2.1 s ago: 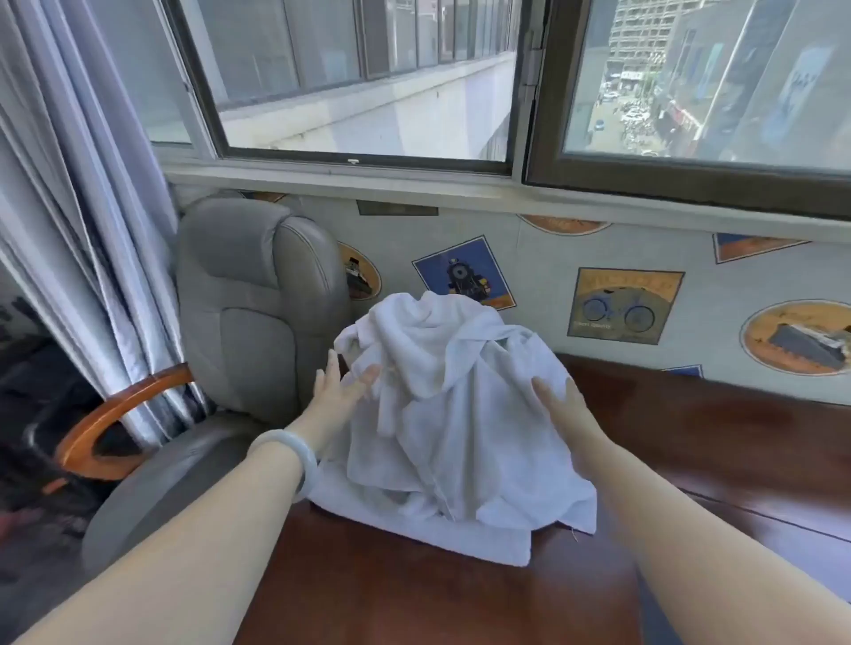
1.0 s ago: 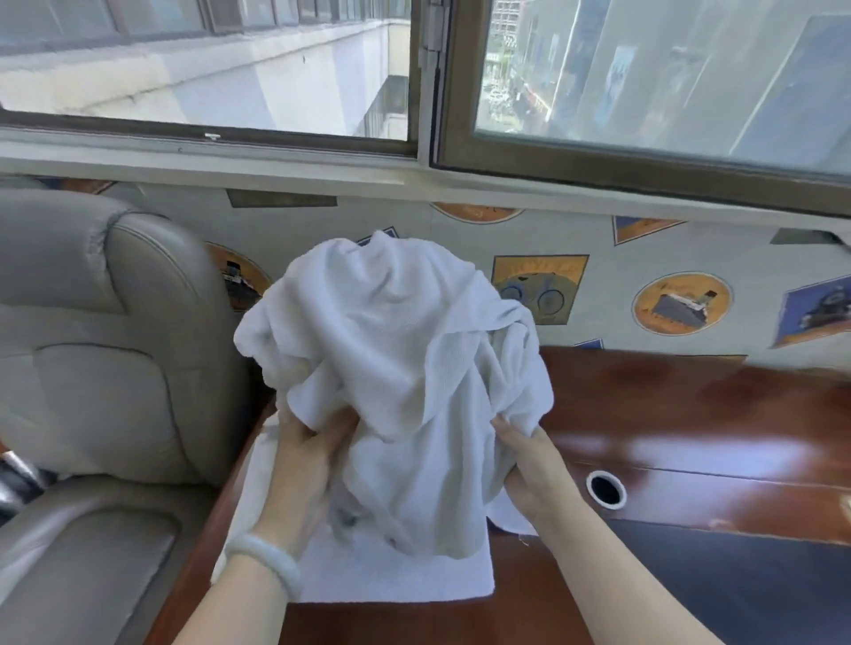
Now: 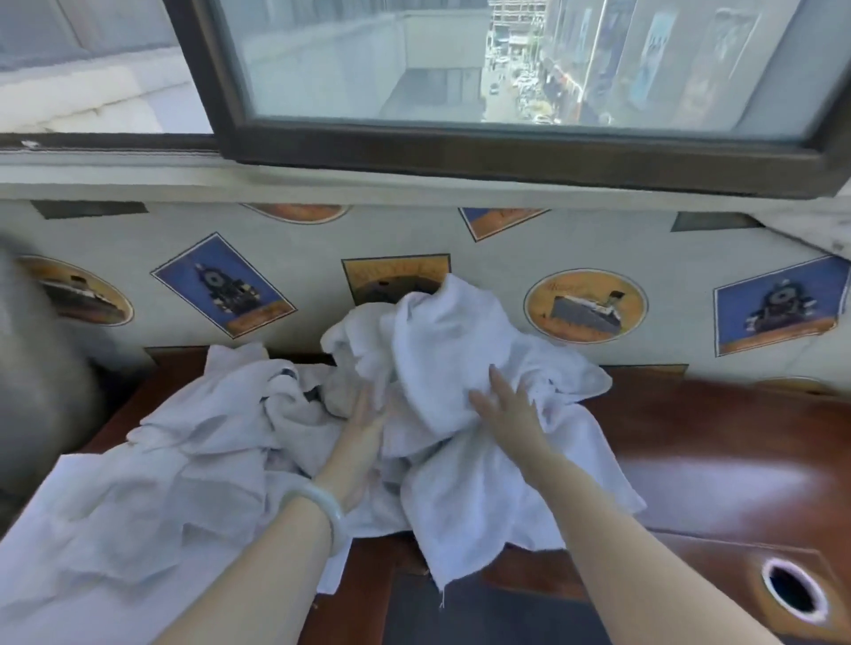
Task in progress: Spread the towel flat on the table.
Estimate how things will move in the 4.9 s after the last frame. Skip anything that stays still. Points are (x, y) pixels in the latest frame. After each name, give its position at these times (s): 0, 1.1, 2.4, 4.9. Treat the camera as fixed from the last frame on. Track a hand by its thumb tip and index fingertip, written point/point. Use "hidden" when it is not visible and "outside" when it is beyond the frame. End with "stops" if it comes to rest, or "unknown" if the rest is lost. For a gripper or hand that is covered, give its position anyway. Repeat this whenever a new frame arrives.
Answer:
pile of crumpled white towels: (439, 406) (385, 408) (390, 398) (458, 441)
left hand: (402, 400)/(386, 373) (235, 446)/(230, 419) (450, 381)/(440, 324) outside
right hand: (471, 393)/(491, 366) (303, 451)/(295, 418) (481, 409)/(525, 346) unknown

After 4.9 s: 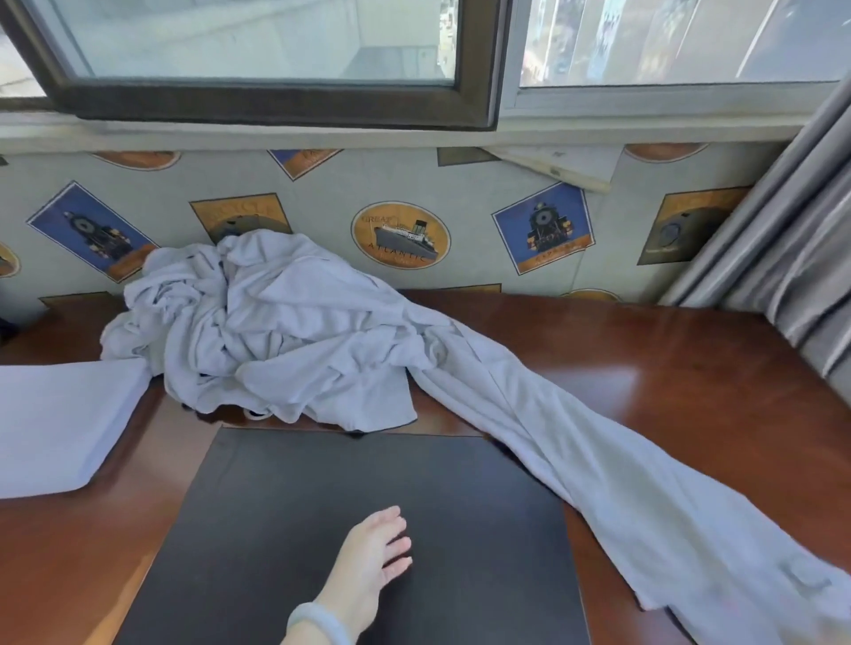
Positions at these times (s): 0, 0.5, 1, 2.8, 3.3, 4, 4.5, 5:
white towel: hidden (582, 441) (613, 518) hidden hidden (431, 413) (409, 423) (391, 444)
left hand: (400, 528)/(403, 513) (374, 470)/(400, 475) (506, 439)/(520, 465) unknown

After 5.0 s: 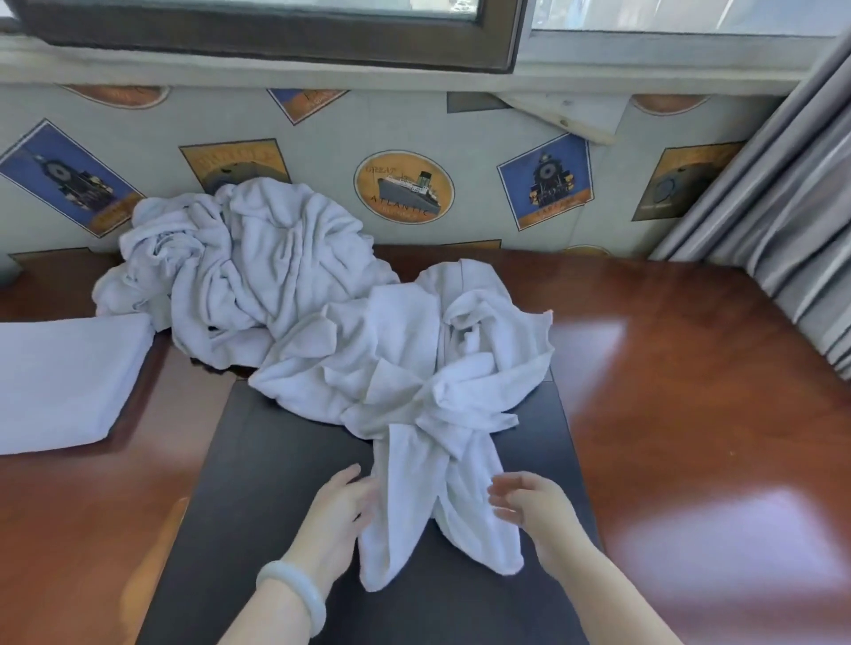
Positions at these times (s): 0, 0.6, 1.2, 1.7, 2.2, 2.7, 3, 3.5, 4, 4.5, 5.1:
white towel: (419, 386) (418, 374) (418, 359) (413, 374) (394, 370) (381, 376) (373, 376) (365, 376) (363, 385) (361, 389) (474, 246)
left hand: (382, 482)/(359, 472) (401, 411)/(411, 395) (388, 337)/(437, 336) (382, 409)/(419, 395) (426, 387)/(445, 364) (380, 409)/(389, 416) (388, 411)/(386, 424) (387, 430)/(417, 399) (389, 423)/(408, 437) (403, 425)/(426, 438) (410, 249)/(437, 190)
right hand: (518, 509)/(494, 493) (485, 396)/(497, 426) (436, 383)/(381, 348) (437, 434)/(421, 438) (448, 377)/(439, 351) (429, 442)/(413, 413) (408, 432)/(402, 399) (406, 426)/(389, 362) (415, 437)/(382, 392) (429, 421)/(393, 408) outside

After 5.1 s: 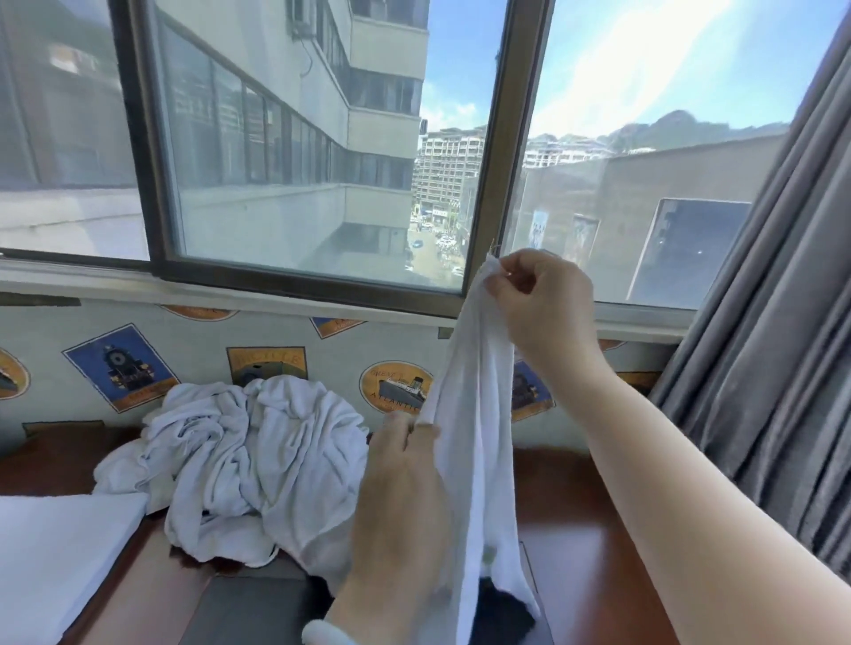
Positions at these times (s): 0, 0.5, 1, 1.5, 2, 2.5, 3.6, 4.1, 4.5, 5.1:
white towel: (465, 465) (486, 449) (523, 481) (523, 483) (509, 604) (537, 357) outside outside stops
left hand: (424, 466)/(443, 430) (477, 471)/(461, 464) (425, 430)/(430, 445) (431, 368)/(406, 380) (399, 508)/(397, 502) (466, 164)/(475, 165) outside outside outside outside
right hand: (491, 270)/(485, 287) (528, 255)/(518, 263) (684, 319)/(676, 324) (700, 401)/(694, 408) (674, 519)/(676, 516) (701, 264)/(724, 257) outside outside outside outside

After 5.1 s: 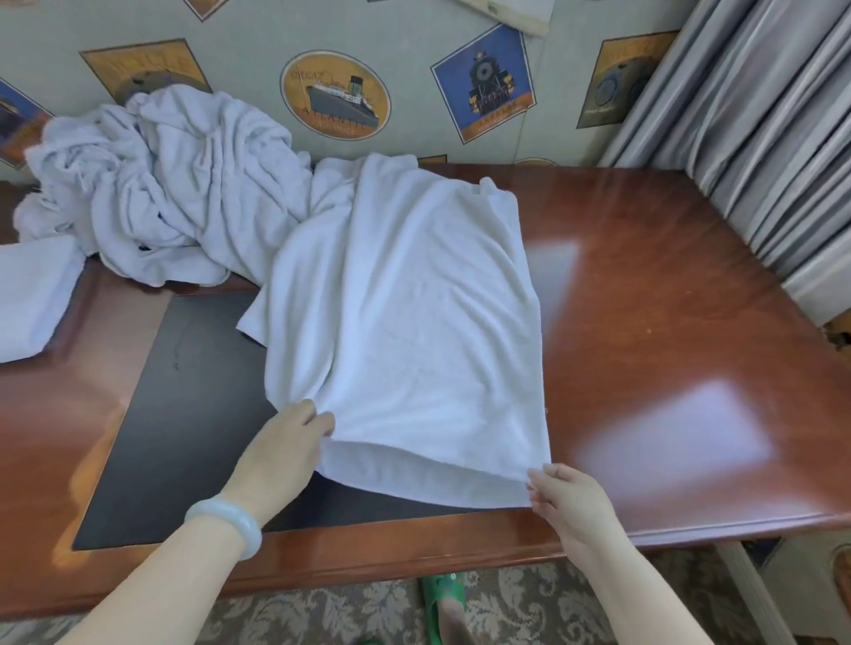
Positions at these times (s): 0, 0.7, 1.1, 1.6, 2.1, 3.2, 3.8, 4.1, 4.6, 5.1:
white towel: (406, 332) (405, 330) (405, 332) (403, 334) (402, 331) outside (464, 22) outside (437, 262) (453, 359)
left hand: (294, 456)/(316, 449) (308, 510)/(345, 490) (291, 511)/(322, 505) (305, 500)/(336, 491) (321, 480)/(350, 467) outside outside unknown
right hand: (528, 474)/(527, 477) (548, 480)/(552, 486) (521, 461)/(525, 472) (542, 487)/(547, 495) (542, 493)/(534, 496) outside outside unknown

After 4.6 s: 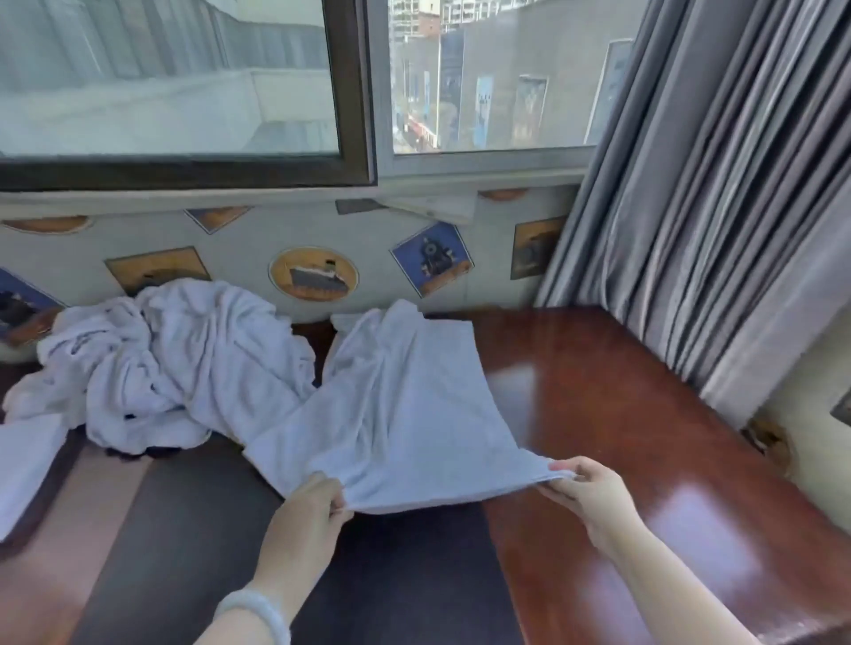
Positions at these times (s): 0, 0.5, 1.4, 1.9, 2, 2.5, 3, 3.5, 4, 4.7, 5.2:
pile of crumpled white towels: (173, 366) (173, 366) (173, 366) (173, 366) (173, 366) (173, 366) (173, 366) (173, 366) (173, 366) (173, 366) (189, 353)
white towel: (399, 419) (424, 502) (420, 491) (388, 508) (386, 507) (353, 538) (329, 557) (341, 547) (389, 546) (410, 467) (406, 424)
left hand: (345, 512)/(331, 521) outside (323, 518)/(324, 517) outside/(203, 642) (179, 616)/(203, 595) outside (126, 616)/outside (224, 598)/(216, 579) outside/(314, 597) (303, 486)/(305, 471) (283, 415)/(273, 396)
right hand: (548, 485)/(551, 476) outside/(600, 640) (424, 598)/(437, 552) (426, 598)/(440, 565) (387, 590)/(393, 565) (354, 607)/(364, 552) (307, 628)/(311, 580) (336, 563)/(342, 529) (478, 564)/(486, 535) (411, 468)/(423, 458) (367, 423)/(368, 396)

